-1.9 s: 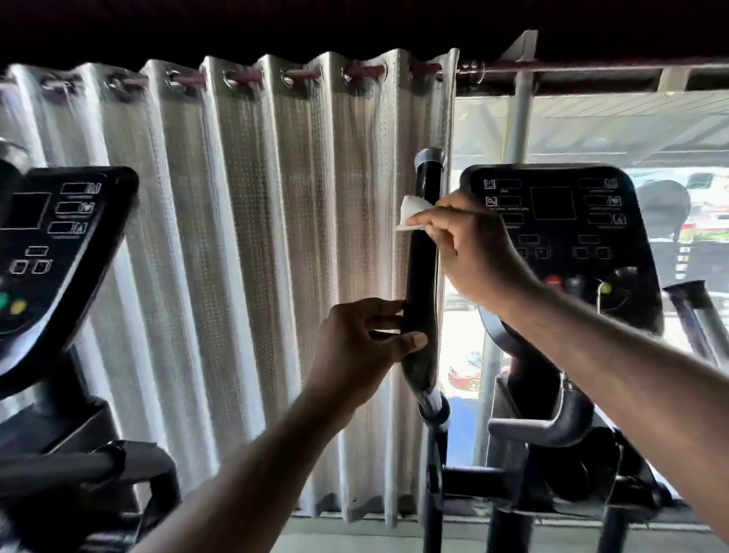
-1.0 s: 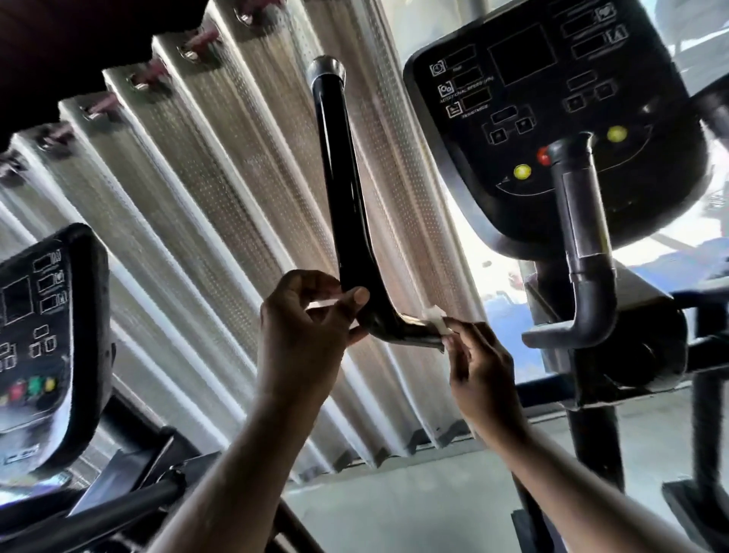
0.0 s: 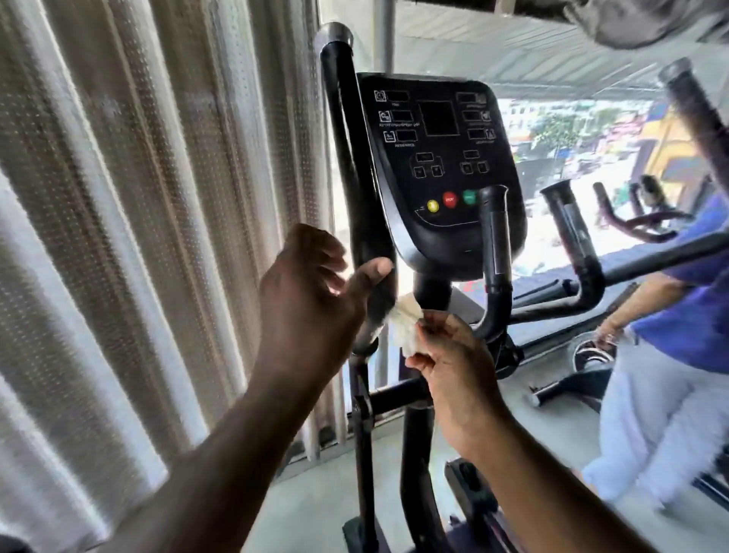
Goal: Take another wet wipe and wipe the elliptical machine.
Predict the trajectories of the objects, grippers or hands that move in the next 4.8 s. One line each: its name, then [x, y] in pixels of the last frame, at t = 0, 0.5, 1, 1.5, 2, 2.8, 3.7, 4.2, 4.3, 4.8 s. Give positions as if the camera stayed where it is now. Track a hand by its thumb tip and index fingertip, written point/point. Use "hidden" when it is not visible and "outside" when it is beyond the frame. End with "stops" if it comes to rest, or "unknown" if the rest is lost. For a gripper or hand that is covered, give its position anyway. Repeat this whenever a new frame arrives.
white wet wipe: [404, 323] [559, 216] [477, 191] [488, 191] [501, 196] [488, 227] [473, 198] [502, 198] [493, 191] [485, 235]
left hand: [387, 264]/[342, 264] [516, 270]/[502, 238] [506, 257]/[493, 227] [495, 265]/[489, 234] [502, 263]/[490, 246] [483, 351]/[482, 318] [454, 259]/[455, 249] [483, 246]/[475, 222] [478, 235]/[472, 210] [527, 159]/[503, 178]
right hand: [415, 331]/[411, 321] [574, 210]/[565, 189] [503, 184]/[478, 187] [510, 189]/[486, 178] [512, 209]/[501, 190] [526, 259]/[491, 226] [493, 212]/[486, 192] [526, 189]/[490, 204] [535, 186]/[481, 206] [561, 205]/[475, 233]

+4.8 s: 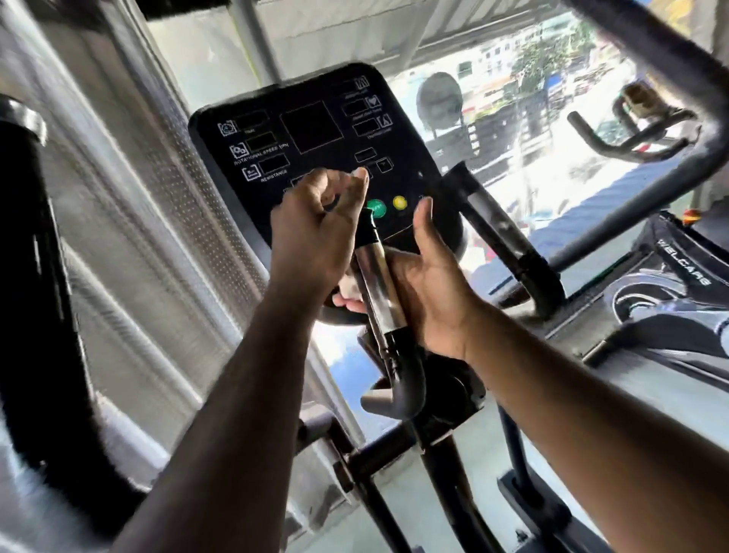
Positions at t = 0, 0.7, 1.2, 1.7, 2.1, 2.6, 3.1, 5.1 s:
white wet wipe: [350, 285] [413, 344] [414, 365] [419, 426] hidden hidden hidden hidden
left hand: [363, 169]/[356, 197] [397, 251]/[387, 214] [397, 261]/[375, 201] [405, 274]/[382, 209] [401, 296]/[396, 234] [395, 293]/[390, 238] [396, 294]/[398, 239] [164, 491]/[105, 439]
right hand: [434, 215]/[346, 279] [412, 375]/[413, 354] [415, 389]/[418, 371] [414, 399]/[399, 386] [396, 405]/[381, 384] [389, 404]/[383, 390] [391, 407]/[396, 411] [391, 445]/[391, 450]

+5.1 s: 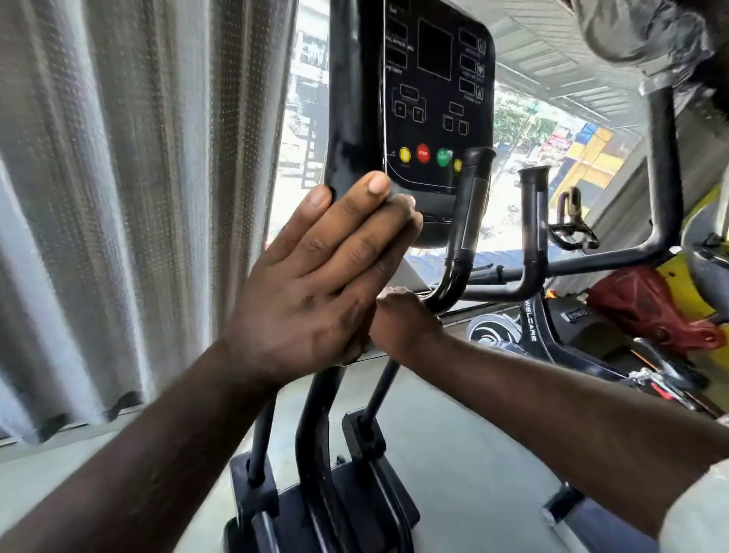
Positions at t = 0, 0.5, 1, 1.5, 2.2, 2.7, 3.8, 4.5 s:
white wet wipe: hidden [424, 303] hidden hidden [466, 231] [515, 165] [481, 404] [481, 404]
left hand: [368, 264]/[400, 198] [370, 264]/[396, 216] unknown
right hand: [393, 334]/[392, 337] [452, 320]/[432, 312] unknown

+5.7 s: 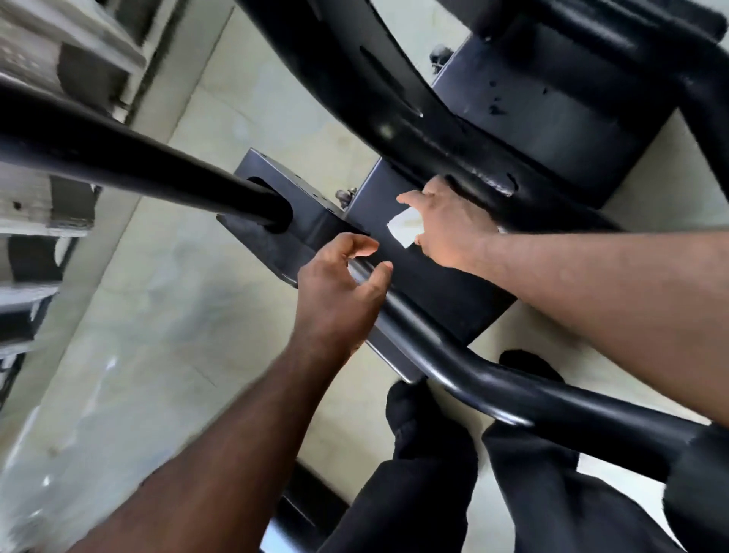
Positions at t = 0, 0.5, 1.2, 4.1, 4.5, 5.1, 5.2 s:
left hand: [386, 262]/[377, 246] [469, 253]/[439, 227] unknown
right hand: [425, 237]/[406, 200] [525, 191]/[538, 199] unknown

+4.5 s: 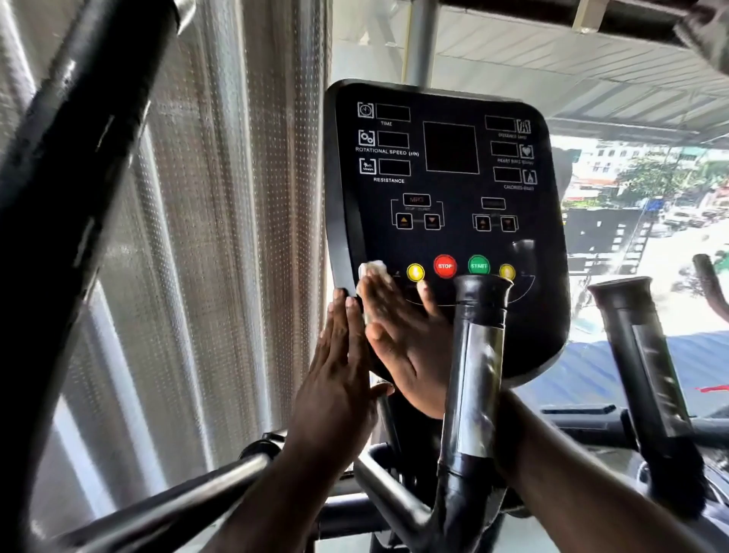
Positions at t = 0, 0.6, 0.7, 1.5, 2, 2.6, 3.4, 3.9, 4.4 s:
white wet wipe: [410, 320] [439, 331] [509, 316] [520, 282] [480, 273] [510, 233] [545, 189] [545, 164] [533, 131]

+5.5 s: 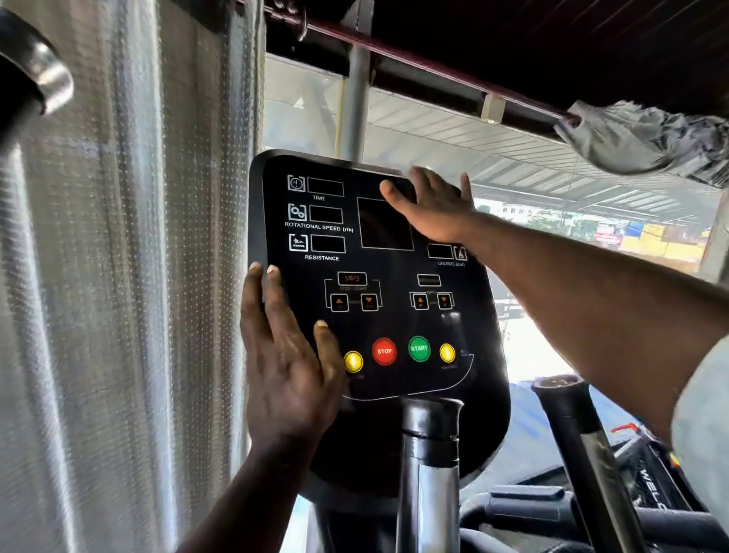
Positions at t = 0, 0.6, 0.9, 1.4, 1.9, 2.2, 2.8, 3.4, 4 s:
white wet wipe: [415, 173] [269, 174] [256, 191] [407, 179] [279, 199] [266, 243] [369, 289] [492, 360] [494, 349]
left hand: [310, 322]/[262, 275] [277, 316]/[250, 286] [270, 322]/[249, 289] [278, 316]/[256, 282] [282, 314]/[261, 283] [295, 405]/[267, 349] [280, 434]/[283, 383] [289, 375]/[275, 324] [296, 364]/[275, 326]
right hand: [383, 182]/[411, 163] [264, 219]/[272, 162] [262, 239]/[269, 175] [354, 196]/[400, 168] [277, 236]/[281, 185] [279, 280]/[253, 244] [339, 348]/[341, 308] [434, 377]/[469, 346] [457, 351]/[503, 328]

